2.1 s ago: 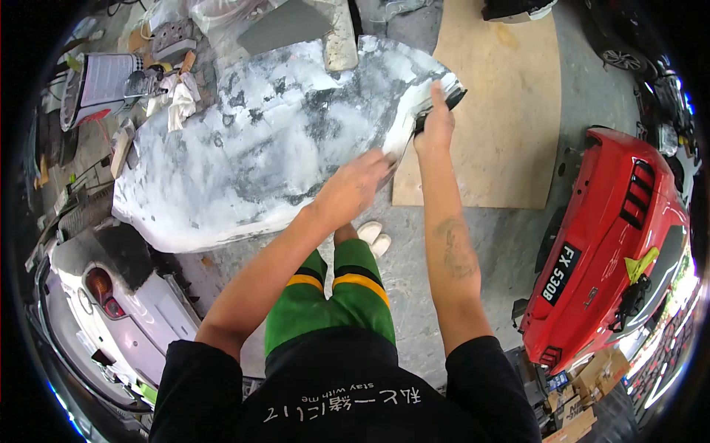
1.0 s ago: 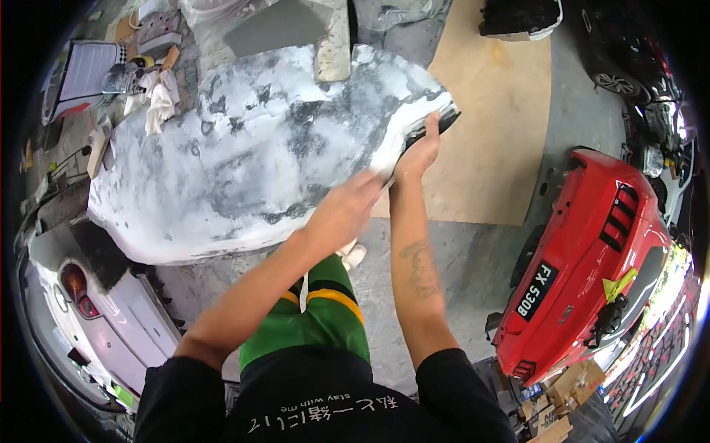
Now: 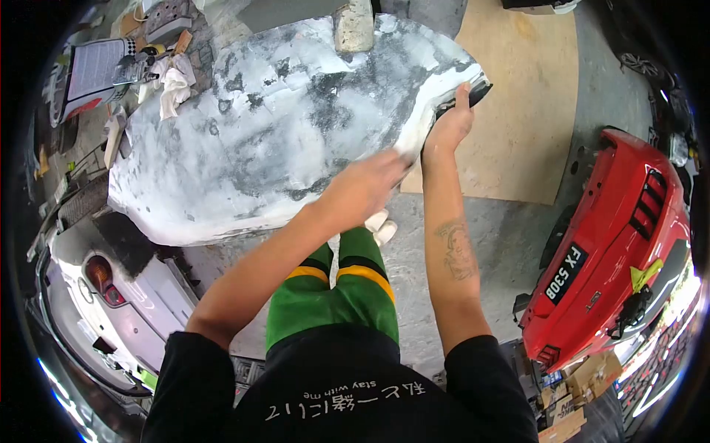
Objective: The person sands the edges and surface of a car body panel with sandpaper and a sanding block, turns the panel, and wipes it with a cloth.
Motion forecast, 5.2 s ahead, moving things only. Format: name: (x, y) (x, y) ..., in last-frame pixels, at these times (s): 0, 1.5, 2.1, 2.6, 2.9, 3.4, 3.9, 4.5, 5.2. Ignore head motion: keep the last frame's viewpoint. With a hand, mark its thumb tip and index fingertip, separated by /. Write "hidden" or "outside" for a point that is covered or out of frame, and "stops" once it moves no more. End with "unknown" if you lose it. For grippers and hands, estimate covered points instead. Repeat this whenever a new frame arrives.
small piece of sandpaper: (403, 163) (384, 157) (386, 183) (382, 182) (371, 192) (382, 187) (378, 183) (378, 190) (370, 197)
left hand: (389, 178)/(407, 160) (379, 169)/(392, 153) (386, 198)/(398, 169) (367, 197)/(382, 186) (358, 203)/(377, 192) (371, 195)/(387, 187) (354, 197)/(381, 186) (366, 202)/(383, 193) (361, 205)/(377, 200)
right hand: (469, 82)/(449, 78) (470, 86)/(453, 81) (471, 84)/(454, 81) (431, 85)/(430, 89) (427, 87)/(436, 102) (427, 89)/(436, 101) (423, 90)/(432, 98) (425, 91)/(428, 95) (428, 93)/(440, 106)

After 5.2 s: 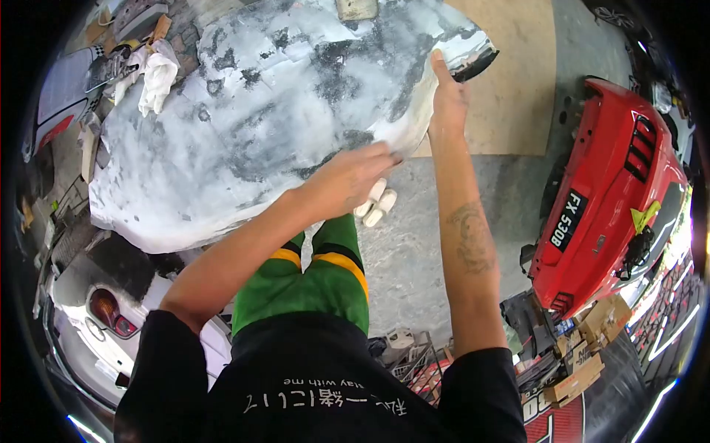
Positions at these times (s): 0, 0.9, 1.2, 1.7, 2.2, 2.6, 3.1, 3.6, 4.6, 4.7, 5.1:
grey and white patchy car body panel: (280, 116) (277, 117) (277, 117) (280, 122) (285, 115) (279, 113) (278, 117) (276, 114) (263, 118) (270, 102) (248, 83)
small piece of sandpaper: (395, 158) (381, 162) (384, 162) (382, 171) (426, 127) (440, 95) (407, 153) (367, 170) (367, 142) (283, 132) hidden
left hand: (386, 168)/(402, 160) (355, 182)/(387, 166) (358, 182)/(386, 166) (363, 187)/(385, 169) (423, 136)/(432, 123) (433, 121)/(444, 106) (396, 166)/(410, 141) (343, 188)/(375, 169) (344, 162)/(356, 155) (285, 146)/(288, 142) (187, 199)/(181, 199)
right hand: (435, 50)/(442, 64) (434, 51)/(443, 65) (434, 51)/(444, 66) (497, 47)/(475, 38) (483, 35)/(474, 44) (482, 37)/(470, 48) (480, 34)/(470, 43) (409, 77)/(419, 77) (407, 78)/(417, 77) (406, 77)/(417, 76) (452, 153)/(443, 135)

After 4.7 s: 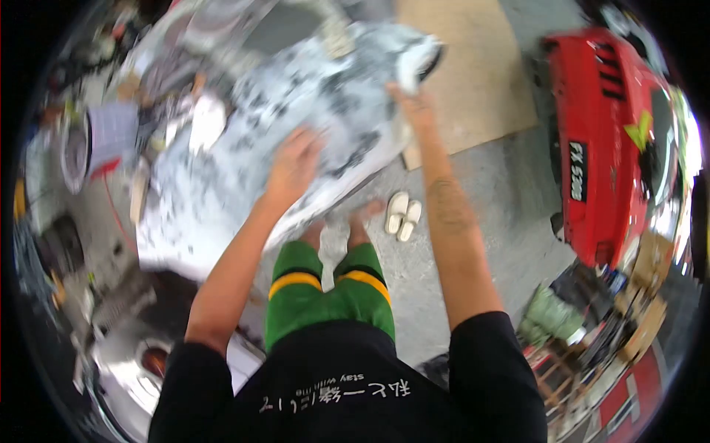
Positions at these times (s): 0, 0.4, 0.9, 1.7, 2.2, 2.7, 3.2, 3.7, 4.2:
grey and white patchy car body panel: (291, 138) (268, 127) (268, 127) (290, 162) (317, 174) (365, 171) (376, 161) (313, 172) (357, 182)
white cloth: (207, 122) (207, 122) (207, 122) (215, 122) (209, 128) (180, 143) (255, 432) (400, 292) (606, 234)
left hand: (320, 143)/(321, 142) (250, 198)/(243, 202) (260, 223)/(245, 213) (169, 143)/(170, 143) (212, 135)/(214, 123) (126, 161)/(127, 149) unknown
right hand: (387, 84)/(396, 83) (437, 122)/(429, 117) (441, 310)/(442, 307) (323, 220)/(322, 208) (356, 251)/(357, 233) (430, 293)/(428, 284) (474, 323)/(495, 283) (433, 357)/(447, 313) (419, 391)/(448, 354)

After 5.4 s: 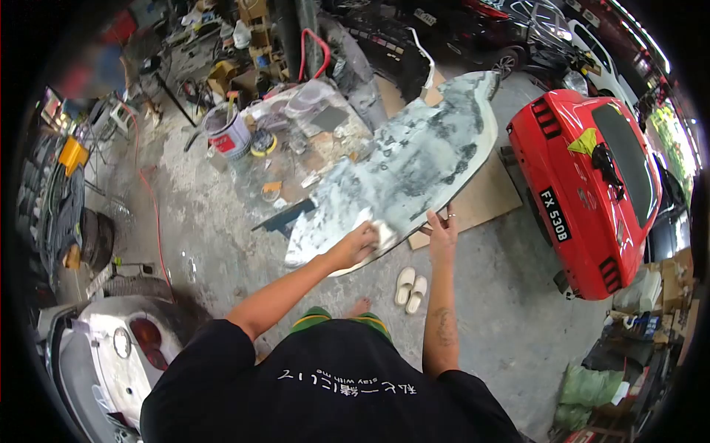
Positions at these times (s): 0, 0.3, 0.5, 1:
grey and white patchy car body panel: (402, 172) (394, 196) (389, 225) (483, 326)
white cloth: (378, 234) (308, 266) (358, 219) (518, 244)
left hand: (372, 245)/(377, 239) (315, 253)/(314, 244) (357, 219)/(353, 208) (524, 252)/(522, 238)
right hand: (429, 210)/(444, 196) (411, 236)/(428, 220) (417, 257)/(431, 243) (515, 338)/(524, 325)

